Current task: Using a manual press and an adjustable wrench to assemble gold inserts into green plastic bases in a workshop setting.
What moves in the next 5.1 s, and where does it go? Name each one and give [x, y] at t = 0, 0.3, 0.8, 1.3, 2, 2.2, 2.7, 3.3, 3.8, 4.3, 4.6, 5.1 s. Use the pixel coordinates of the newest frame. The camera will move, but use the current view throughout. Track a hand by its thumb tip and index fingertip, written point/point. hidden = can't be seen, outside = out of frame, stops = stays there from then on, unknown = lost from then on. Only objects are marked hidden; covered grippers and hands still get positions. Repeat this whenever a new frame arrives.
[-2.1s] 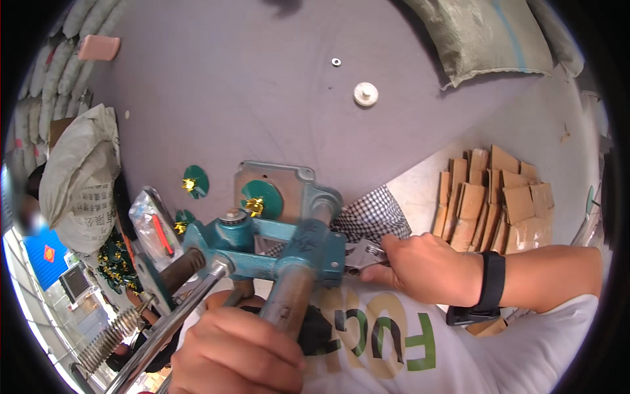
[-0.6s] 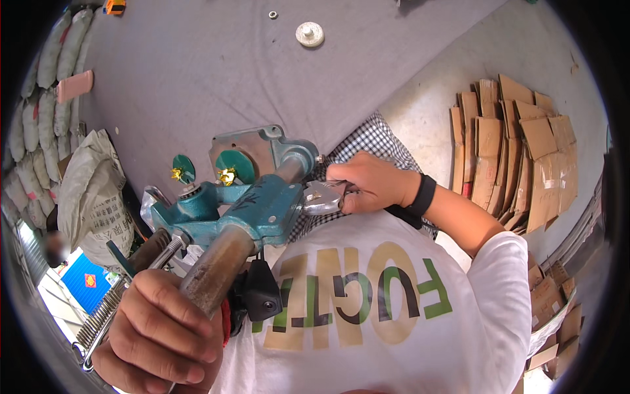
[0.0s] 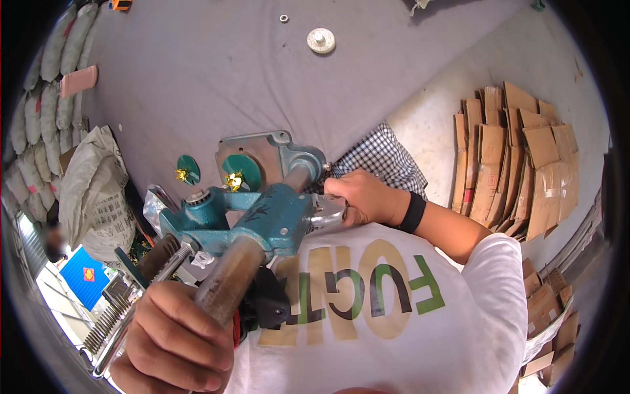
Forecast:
silver adjustable wrench: [330, 212] [335, 214] [345, 218] [341, 220] [373, 127] hidden hidden hidden hidden hidden hidden hidden
teal manual press with red-knobbed lever: [248, 217] [235, 211] [245, 230] [265, 371] outside outside [181, 347] [179, 302] [181, 283] [232, 186] [246, 168] [244, 158]
left hand: outside outside outside/[177, 390] [147, 385]/[153, 363] [246, 382]/outside [210, 374]/[178, 370] [174, 377]/[134, 368] [123, 310]/[113, 305] [172, 213]/[179, 205] [202, 195]/[207, 187] [206, 190]/[211, 185] [203, 189]/[208, 185]
right hand: [344, 234]/[337, 198] [344, 241]/[341, 202] [346, 251]/[382, 231] [357, 237]/[382, 228] [376, 145]/[389, 133] [350, 93]/[351, 79] [330, 345]/[263, 184] [189, 385]/[120, 373] outside/[132, 389] [359, 51]/[352, 17] [371, 70]/[365, 55] [379, 111]/[376, 99]

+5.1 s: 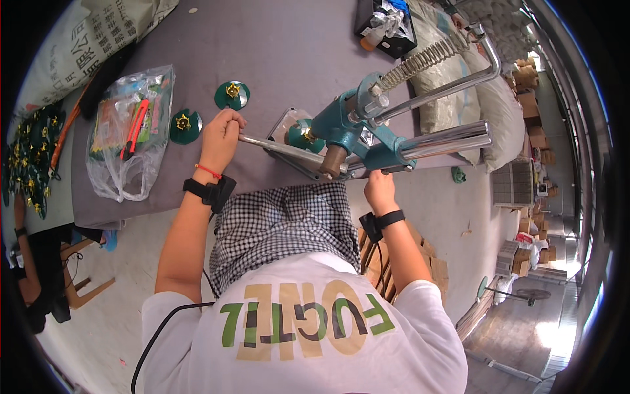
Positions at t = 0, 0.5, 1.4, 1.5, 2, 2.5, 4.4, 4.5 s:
silver adjustable wrench: hidden [434, 193] [421, 188] [468, 192] [415, 191] [417, 187] [414, 201] [414, 200]
teal manual press with red-knobbed lever: [349, 128] [351, 127] [357, 127] [357, 129] [357, 129] [358, 130] [338, 167] [336, 168]
left hand: [232, 123]/[240, 125] [231, 123]/[239, 127] [234, 123]/[241, 128] [234, 123]/[241, 128] [232, 125]/[239, 130] [232, 125]/[239, 130] [478, 150]/[474, 132] [481, 153]/[476, 133]
right hand: [369, 175]/[371, 168] [442, 195]/[422, 186] [437, 184]/[413, 182] [478, 191]/[453, 181] [426, 186]/[400, 189] [428, 194]/[404, 198] [424, 198]/[404, 199] [423, 197]/[403, 198]

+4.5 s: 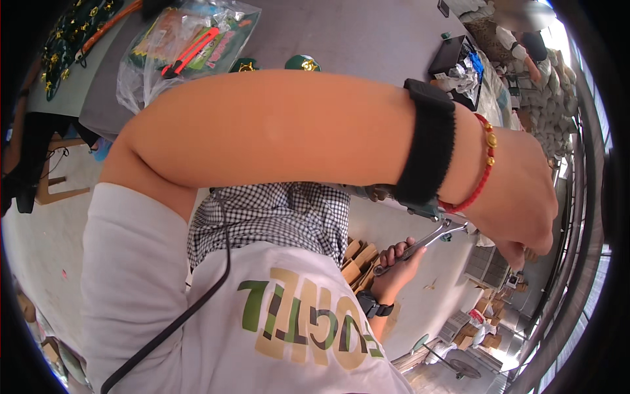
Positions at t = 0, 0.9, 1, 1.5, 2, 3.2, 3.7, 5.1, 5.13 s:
silver adjustable wrench: [418, 246] [409, 238] [410, 241] [429, 249] [480, 266] [430, 237] [431, 235] [424, 243] [423, 243]
teal manual press with red-knobbed lever: [406, 202] [407, 171] [404, 170] [400, 166] [409, 163] [413, 165] [416, 165] [423, 165] [417, 179]
left hand: [511, 246]/[513, 229] [291, 100]/[294, 102] [290, 95]/[295, 99] [288, 90]/[293, 97] [302, 47]/[312, 55] [308, 35]/[319, 43] [313, 37]/[323, 45] [457, 94]/[464, 81] [484, 119]/[486, 101]
right hand: [427, 248]/[409, 241] [427, 231]/[408, 225] [429, 234]/[410, 229] [438, 253]/[414, 244] [485, 274]/[464, 256] [430, 242]/[403, 245] [430, 244]/[403, 249] [433, 245]/[409, 244] [432, 244]/[409, 243]

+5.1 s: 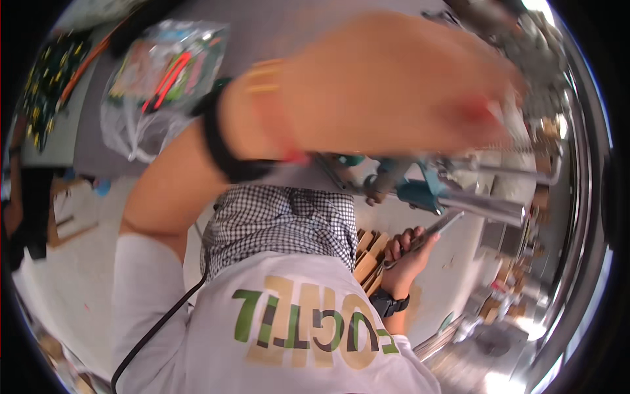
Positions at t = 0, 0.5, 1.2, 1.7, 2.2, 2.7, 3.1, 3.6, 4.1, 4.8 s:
silver adjustable wrench: [429, 232] [422, 229] [407, 227] [407, 228] [405, 230] [403, 228] [408, 232] [376, 210] [378, 212] [378, 207]
teal manual press with red-knobbed lever: [408, 177] [396, 159] [396, 159] [396, 159] [396, 159] [396, 159] [396, 159] [396, 159] [396, 159] [401, 156]
green plastic base with gold insert: [348, 159] [348, 159] [347, 149] [355, 148] [350, 149] [332, 146] [351, 148] [343, 145] stops
left hand: [470, 109]/[471, 84] [365, 99]/[360, 88] [343, 156]/[348, 137] [362, 157]/[361, 140] [350, 156]/[353, 138] [333, 155]/[335, 135] [352, 156]/[355, 139] [337, 169]/[344, 121] [453, 169]/[473, 130] [381, 77]/[389, 67]
right hand: [439, 232]/[416, 235] [434, 228]/[412, 231] [424, 219]/[401, 223] [425, 220]/[402, 223] [424, 221]/[401, 225] [424, 218]/[400, 222] [425, 224]/[404, 226] [385, 190]/[384, 194] [388, 185]/[388, 185] [391, 174]/[388, 182]

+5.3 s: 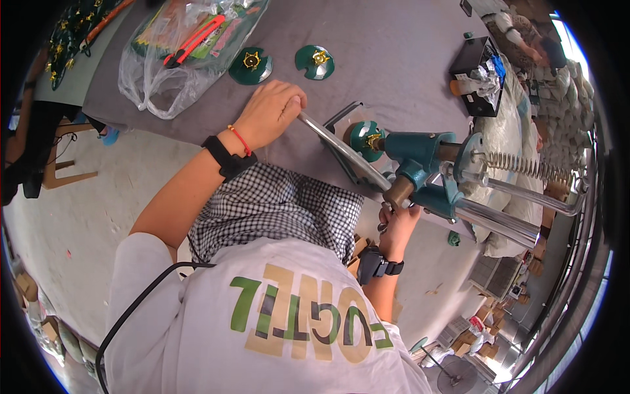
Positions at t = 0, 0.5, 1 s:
silver adjustable wrench: [384, 222] [389, 217] [420, 220]
teal manual press with red-knobbed lever: [420, 164] [409, 160] [387, 148]
left hand: [297, 100]/[299, 104] [292, 95]/[297, 101] [282, 59]/[293, 68]
right hand: [404, 190]/[403, 194] [401, 193]/[401, 191] [411, 213]/[409, 207]

